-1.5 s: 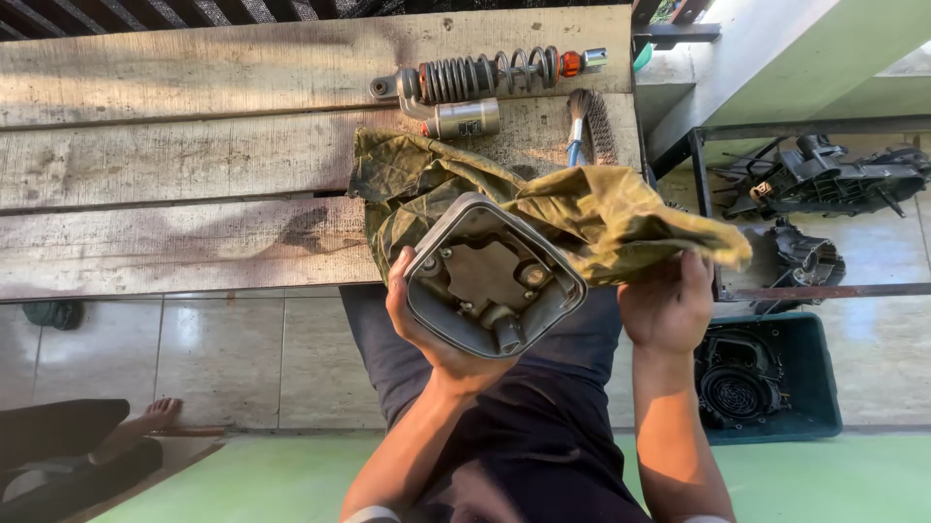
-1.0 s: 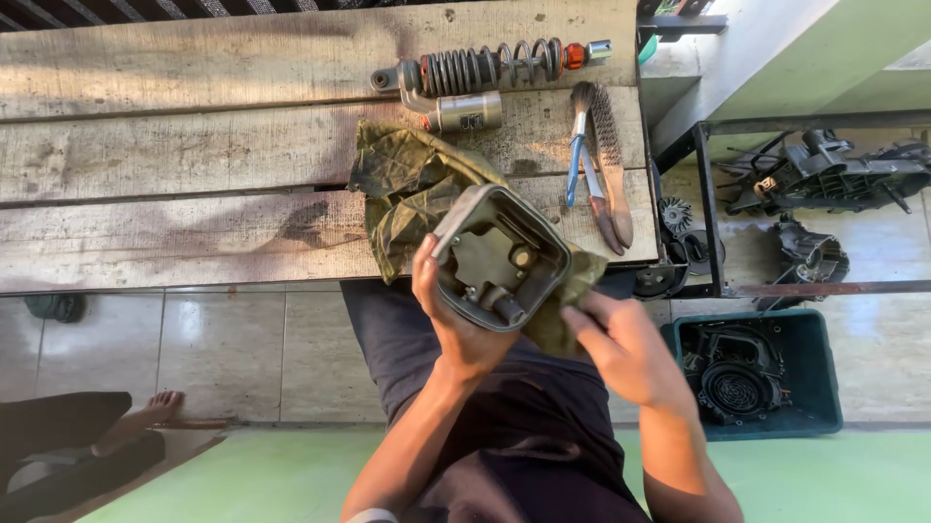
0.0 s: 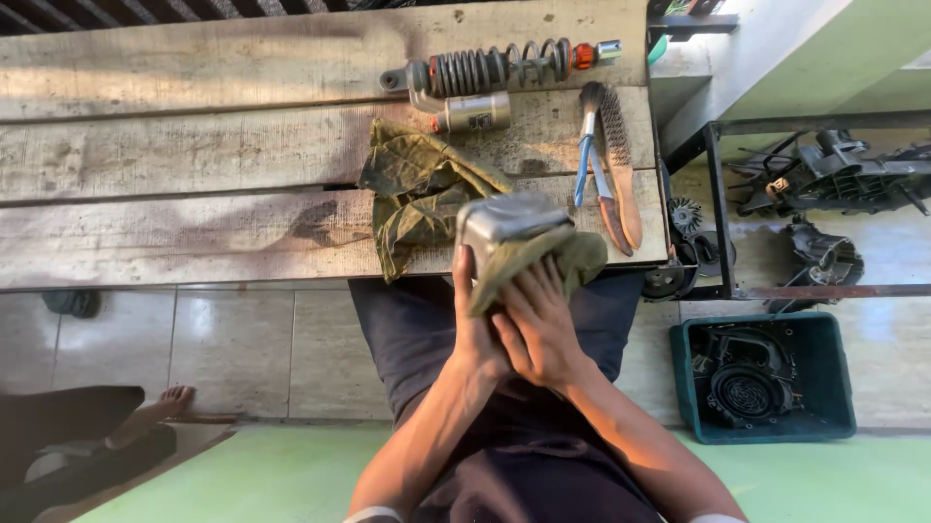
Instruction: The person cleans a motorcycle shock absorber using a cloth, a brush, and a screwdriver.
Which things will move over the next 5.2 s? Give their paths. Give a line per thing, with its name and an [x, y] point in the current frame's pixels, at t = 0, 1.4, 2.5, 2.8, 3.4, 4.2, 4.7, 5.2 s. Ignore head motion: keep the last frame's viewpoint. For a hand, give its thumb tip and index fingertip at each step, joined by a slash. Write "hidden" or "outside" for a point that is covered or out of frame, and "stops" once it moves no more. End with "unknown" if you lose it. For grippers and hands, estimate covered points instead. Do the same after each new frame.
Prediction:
silver metal engine cover: [512, 230] [521, 237] [390, 73] [333, 60] [355, 62] [334, 66] stops
olive green cloth: [444, 196] [429, 200] [469, 215] [467, 212] [473, 214] [487, 219] stops
left hand: [457, 256]/[524, 247] [525, 245]/[471, 225] [353, 69]/[341, 73] [302, 34]/[297, 61] [389, 76]/[354, 39] [437, 127]/[436, 62] [512, 111]/[473, 66] [541, 114]/[504, 77]
right hand: [498, 318]/[499, 275] [562, 237]/[525, 220] [523, 270]/[516, 248] [532, 260]/[527, 240] [534, 260]/[528, 243] [535, 262]/[531, 247] stops

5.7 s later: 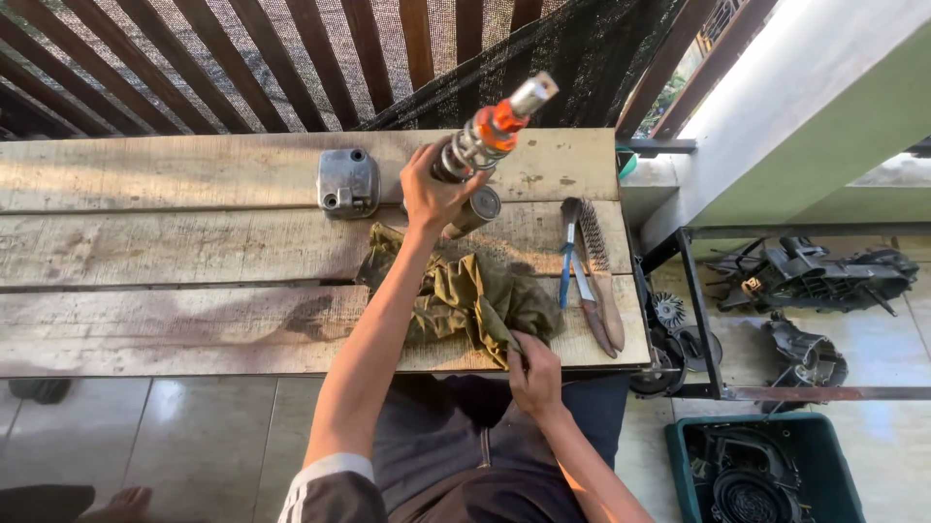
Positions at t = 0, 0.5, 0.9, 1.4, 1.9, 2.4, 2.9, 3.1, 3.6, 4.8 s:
olive green cloth: [463, 298] [463, 296] [454, 300] [399, 308] [450, 249] [446, 259] stops
coil-spring shock absorber with orange trim: [468, 157] [422, 170] [423, 193] [451, 273] [429, 282] [411, 287] [443, 288] [472, 279] [455, 291] [483, 330]
left hand: [485, 173]/[456, 143] [446, 182]/[432, 170] [466, 196]/[443, 174] [469, 258]/[446, 243] [368, 280]/[389, 237] [321, 315]/[368, 232] [260, 331]/[303, 228] [251, 314]/[295, 226] [245, 330]/[273, 243] [297, 357]/[332, 285]
right hand: [511, 347]/[511, 333] [508, 346]/[507, 331] [508, 344]/[508, 329] [573, 355]/[574, 314] [570, 279]/[543, 258] [627, 291]/[559, 252] [676, 269]/[625, 257] [723, 273]/[643, 223] [705, 289]/[640, 215] [691, 324]/[634, 265]

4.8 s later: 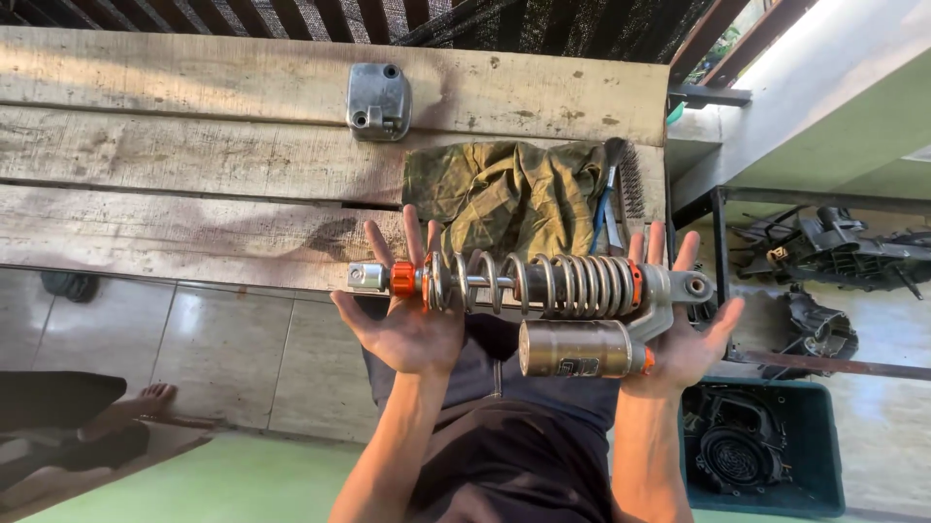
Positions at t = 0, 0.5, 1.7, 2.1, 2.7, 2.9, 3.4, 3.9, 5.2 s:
coil-spring shock absorber with orange trim: [531, 283] [531, 281] [543, 273] [510, 296] [507, 296] [554, 313] [556, 310] [537, 292] [514, 284]
left hand: [328, 291]/[366, 220] [334, 283]/[368, 221] [350, 236]/[392, 223] [302, 285]/[349, 195] [588, 328]/[556, 310] [636, 361]/[618, 327] [646, 367]/[622, 330] [623, 344]/[594, 309] [299, 268]/[361, 248]
right hand: [744, 301]/[692, 231] [737, 285]/[687, 229] [790, 288]/[766, 226] [718, 290]/[663, 221] [592, 301]/[578, 312] [575, 289]/[556, 297] [546, 297]/[529, 296] [534, 304]/[517, 297] [701, 286]/[685, 209]

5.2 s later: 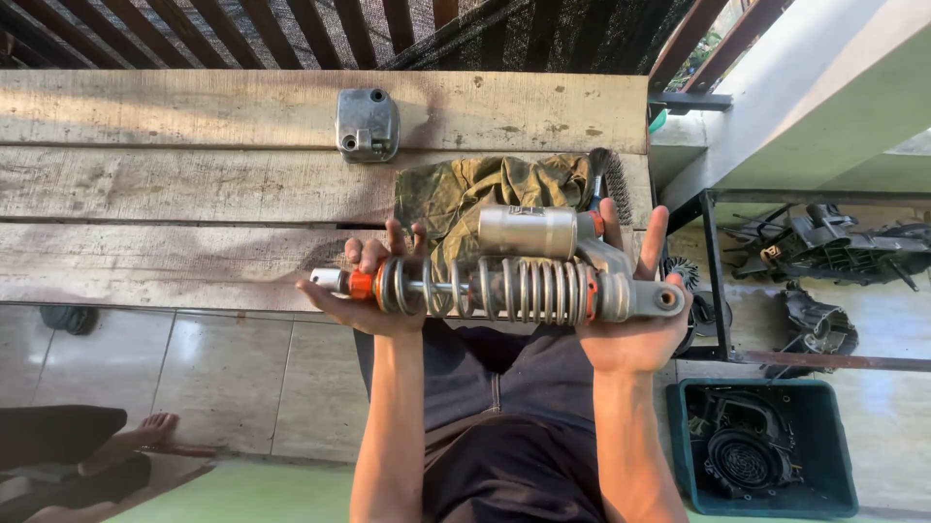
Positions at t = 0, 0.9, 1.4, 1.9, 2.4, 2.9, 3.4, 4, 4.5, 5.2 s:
coil-spring shock absorber with orange trim: [502, 289] [504, 278] [527, 262] [501, 248] [507, 237] [497, 258] [494, 251] [501, 239] [486, 223] [482, 234]
blue-handled paintbrush: [596, 185] [596, 185] [596, 185] [596, 185] [596, 185] [595, 201] [640, 175] [627, 236] [557, 248] [565, 297]
left hand: [293, 285]/[352, 262] [494, 268]/[516, 223] [486, 263]/[521, 237] [471, 262]/[515, 245] [505, 218]/[494, 125] [512, 176]/[585, 113] [520, 155]/[579, 113] [551, 70]/[532, 129] [504, 39]/[510, 107] [485, 70]/[500, 130]
right hand: [682, 281]/[663, 208] [457, 268]/[469, 243] [502, 271]/[521, 266] [478, 238]/[498, 229] [548, 225]/[479, 173] [586, 221]/[602, 197] [653, 194]/[686, 177] [680, 261]/[699, 241] [618, 239]/[622, 238] [590, 289]/[601, 288]

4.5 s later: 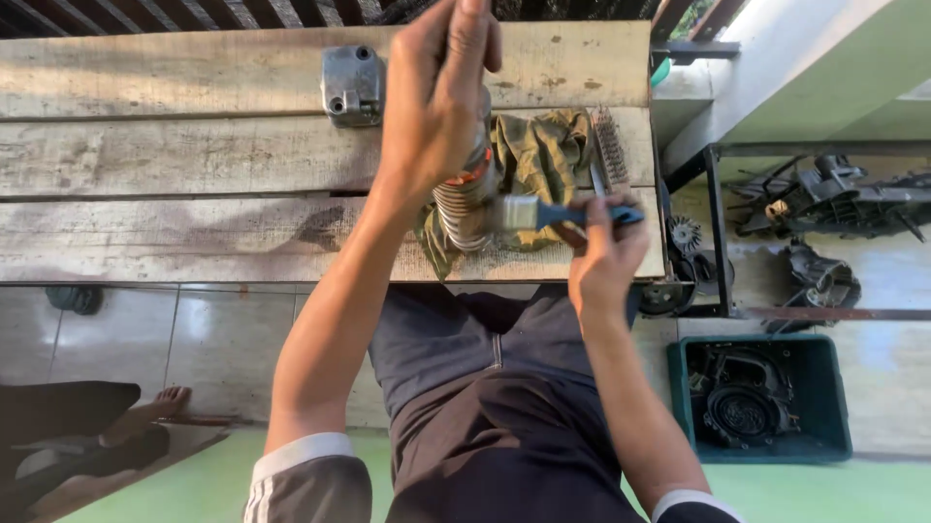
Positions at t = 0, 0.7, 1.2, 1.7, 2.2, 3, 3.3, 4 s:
olive green cloth: [521, 174] [521, 174] [528, 195] [540, 148] [562, 65] stops
coil-spring shock absorber with orange trim: [465, 189] [462, 201] [466, 204] [467, 207] [469, 205] [483, 224] [488, 221] [481, 211]
blue-handled paintbrush: [545, 215] [556, 266] [572, 150] [592, 155] [623, 162] [558, 296] [553, 307] [635, 182]
left hand: outside/[487, 62] [454, 18]/[476, 88] [452, 50]/[479, 108] [475, 71]/[490, 130] [476, 61]/[488, 121] [516, 77]/[515, 129] [523, 79]/[515, 126] [507, 60]/[514, 111]
right hand: [610, 204]/[614, 203] [583, 258]/[594, 257] [504, 164]/[504, 121] unknown

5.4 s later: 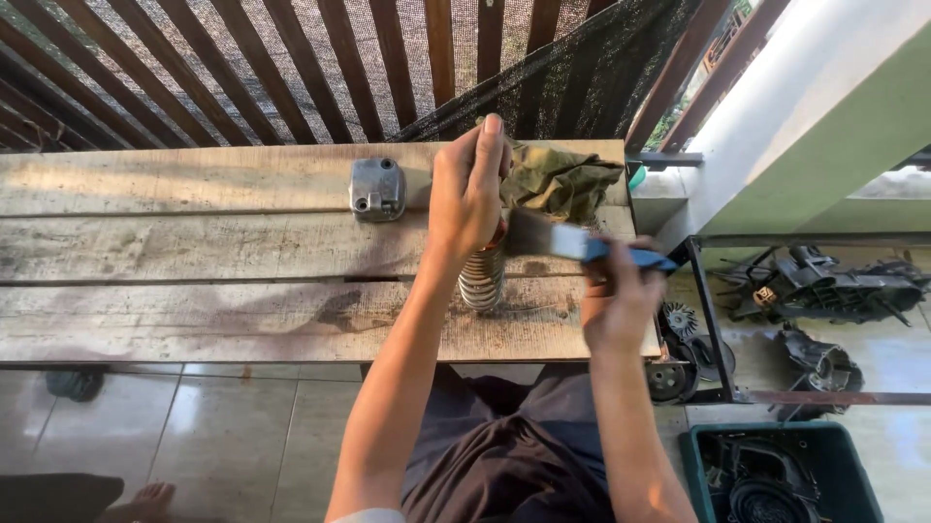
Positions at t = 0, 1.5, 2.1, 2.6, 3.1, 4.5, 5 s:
coil-spring shock absorber with orange trim: [483, 259] [482, 251] [484, 254] [484, 253] [479, 253] [484, 247] [503, 249]
blue-handled paintbrush: [589, 247] [596, 271] [597, 255] [581, 276] [556, 310] [606, 250] [602, 274]
left hand: [491, 116]/[498, 171] [486, 112]/[495, 161] [489, 115]/[496, 163] [491, 114]/[494, 159] [479, 115]/[487, 160] [476, 144]/[475, 136] [545, 166]/[533, 162]
right hand: [615, 248]/[628, 247] [619, 273]/[638, 271] [620, 262]/[642, 261] [600, 281]/[620, 277] [566, 305]/[580, 306] [618, 262]/[645, 269] [619, 271]/[643, 272]

